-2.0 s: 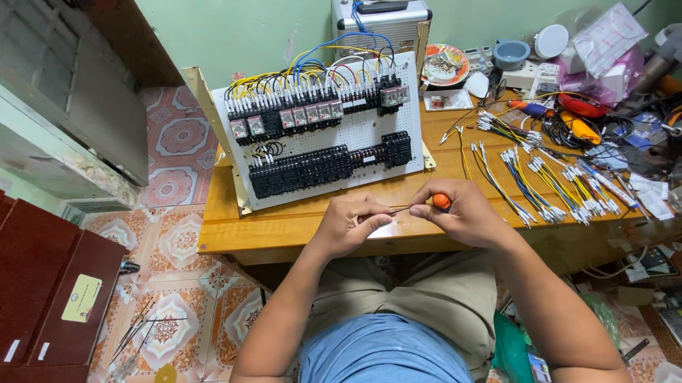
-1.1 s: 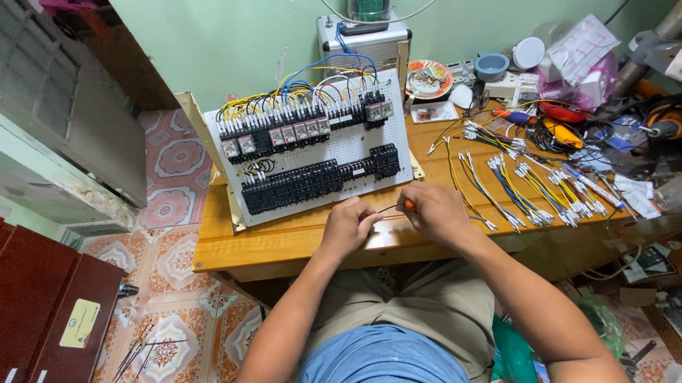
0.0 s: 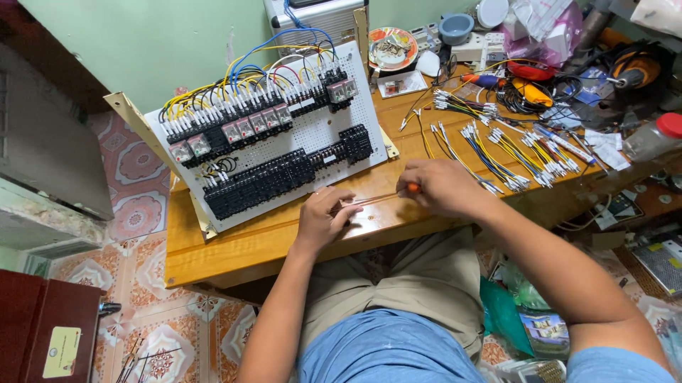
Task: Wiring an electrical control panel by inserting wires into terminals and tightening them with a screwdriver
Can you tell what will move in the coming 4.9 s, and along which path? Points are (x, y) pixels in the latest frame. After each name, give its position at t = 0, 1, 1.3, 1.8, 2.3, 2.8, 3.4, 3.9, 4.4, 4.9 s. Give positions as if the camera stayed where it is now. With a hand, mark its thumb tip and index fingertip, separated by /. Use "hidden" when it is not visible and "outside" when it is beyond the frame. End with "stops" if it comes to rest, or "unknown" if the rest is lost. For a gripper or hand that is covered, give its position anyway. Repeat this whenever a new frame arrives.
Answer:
orange and blue screwdriver: (412, 188) (501, 94) (502, 90) (442, 100) (234, 167) (194, 191) hidden hidden hidden hidden
left hand: (361, 205)/(354, 196) (360, 205)/(354, 200) (360, 204)/(354, 202) (311, 193)/(310, 191) (227, 172)/(220, 167) (218, 174)/(216, 181) (230, 175)/(221, 177) (230, 176)/(224, 178) (225, 234)/(222, 234) (219, 240)/(220, 238)
right hand: (405, 195)/(408, 192) (483, 105)/(487, 102) (481, 98)/(488, 98) (432, 113)/(426, 96) (236, 175)/(226, 165) (201, 173)/(196, 167) (165, 192)/(156, 189) (175, 193)/(161, 194) (176, 184)/(167, 171) (177, 181)/(170, 177)

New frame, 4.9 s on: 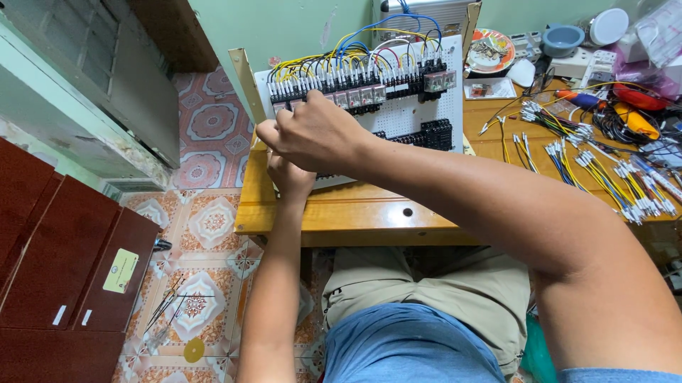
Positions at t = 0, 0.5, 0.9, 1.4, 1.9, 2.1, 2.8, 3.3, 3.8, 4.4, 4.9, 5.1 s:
left hand: (296, 202)/(296, 201) (312, 131)/(316, 133) (302, 127)/(309, 131) (300, 133)/(291, 146) (303, 143)/(293, 152) (299, 144)/(291, 156) (302, 139)/(292, 155) (297, 136)/(288, 152) stops
right hand: (287, 137)/(283, 132) (286, 139)/(277, 131) (287, 143)/(274, 136) (310, 149)/(320, 138) (307, 154)/(316, 145) (306, 162)/(308, 151) (298, 186)/(286, 183) (310, 174)/(306, 168) (307, 172)/(301, 161) (302, 172)/(287, 163) (303, 166)/(294, 159) (297, 174)/(286, 167)

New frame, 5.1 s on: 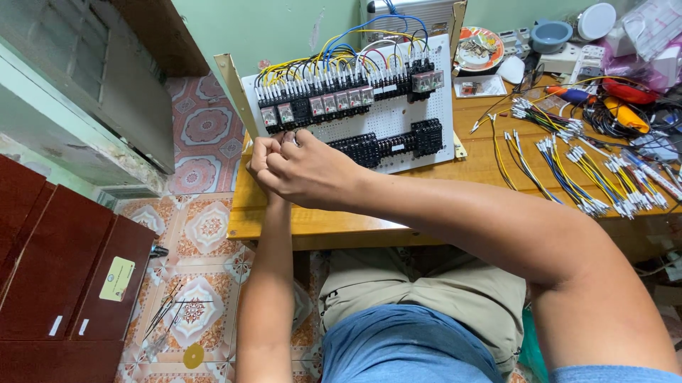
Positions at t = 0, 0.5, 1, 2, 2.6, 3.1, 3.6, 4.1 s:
orange and blue screwdriver: hidden (396, 148) (476, 177) (450, 213) (452, 206) (454, 200) (456, 203) (462, 201)
short dark jumper wire: hidden (356, 152) (422, 186) (420, 201) (428, 192) (428, 196) stops
left hand: (284, 140)/(280, 154) (343, 152)/(325, 183) (416, 200)/(395, 200) (414, 197)/(407, 193) (419, 192)/(414, 190) (427, 203)/(415, 198) (423, 200)/(414, 200) (419, 201)/(415, 199)
right hand: (285, 175)/(274, 168) (368, 154)/(374, 143) (443, 183)/(433, 174) (437, 214)/(441, 212) (444, 198)/(451, 201) (444, 200)/(451, 200) (445, 205)/(453, 205) (450, 203)/(456, 202)

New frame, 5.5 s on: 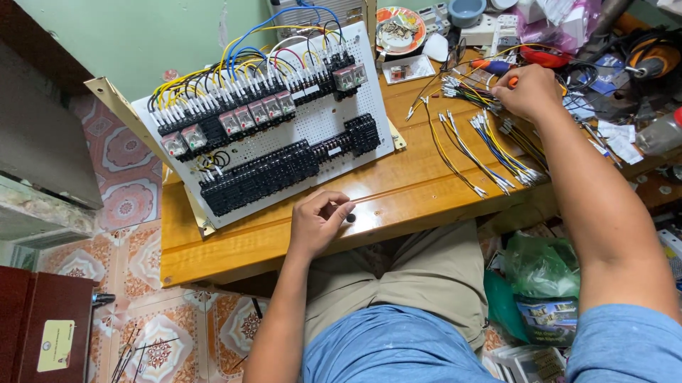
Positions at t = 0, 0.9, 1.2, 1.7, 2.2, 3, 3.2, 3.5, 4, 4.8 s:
orange and blue screwdriver: (513, 81) (505, 82) (508, 76) (422, 123) (237, 181) hidden hidden hidden hidden hidden
left hand: (352, 206)/(350, 204) (351, 205)/(349, 206) (351, 206)/(348, 209) (250, 187)/(248, 181) (199, 180)/(199, 171) (218, 178)/(210, 170) (228, 175)/(221, 167) (230, 176)/(224, 170) (226, 233)/(223, 231) (220, 182)/(221, 179)
right hand: (490, 88)/(496, 93) (484, 94)/(493, 91) (487, 86)/(494, 82) (421, 130)/(401, 115) (246, 189)/(242, 182) (161, 209)/(157, 208) (151, 203)/(143, 200) (147, 212)/(139, 205) (160, 192)/(142, 186) (160, 187)/(145, 183)

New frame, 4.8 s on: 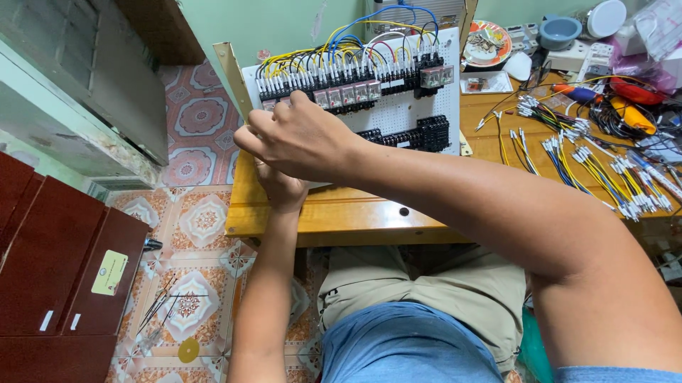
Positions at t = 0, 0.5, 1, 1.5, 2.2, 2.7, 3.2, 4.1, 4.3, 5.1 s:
orange and blue screwdriver: hidden hidden (297, 150) hidden hidden hidden hidden hidden hidden (461, 206)
left hand: (306, 150)/(305, 149) (291, 151)/(293, 149) (289, 156)/(293, 142) (289, 155)/(293, 144) (291, 141)/(298, 138) (286, 136)/(295, 130) (278, 168)/(282, 159) (288, 176)/(291, 172) (288, 176)/(292, 173) (432, 187)/(431, 187)
right hand: (269, 140)/(258, 134) (277, 146)/(268, 139) (298, 155)/(305, 145) (296, 165)/(298, 154) (280, 189)/(266, 182) (286, 187)/(280, 183) (284, 178)/(280, 174) (284, 173)/(273, 168) (289, 175)/(284, 176) (444, 167)/(432, 167)

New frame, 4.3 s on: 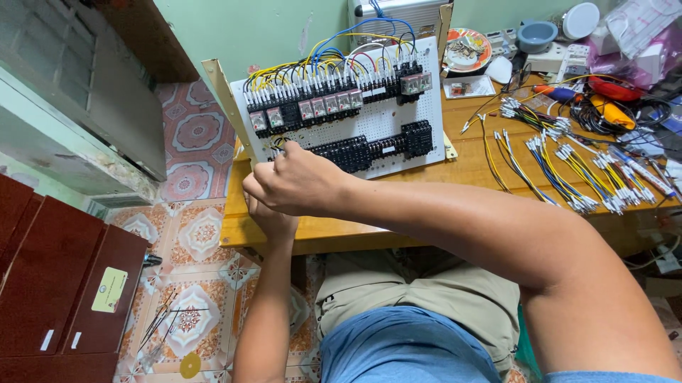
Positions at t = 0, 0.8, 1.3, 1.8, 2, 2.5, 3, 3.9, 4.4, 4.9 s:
orange and blue screwdriver: hidden (446, 205) (454, 218) (439, 220) (432, 220) (430, 216) (423, 215) (426, 216) (489, 222) (597, 142)
short dark jumper wire: hidden (410, 178) (418, 186) (403, 192) (400, 187) (401, 183) (403, 182) (399, 180) (416, 194) (553, 108)
left hand: (275, 182)/(280, 180) (416, 188)/(416, 188) (423, 183)/(422, 182) (397, 192)/(392, 193) (394, 188)/(387, 190) (392, 188)/(386, 189) (397, 190)/(391, 190) (386, 182)/(379, 184) (403, 193)/(397, 192) (405, 200)/(398, 190)
right hand: (274, 180)/(270, 182) (428, 168)/(417, 169) (433, 176)/(430, 188) (412, 195)/(413, 194) (410, 192)/(412, 188) (412, 185)/(412, 180) (416, 179)/(415, 176) (415, 182)/(417, 179) (440, 198)/(443, 197) (572, 107)/(573, 115)

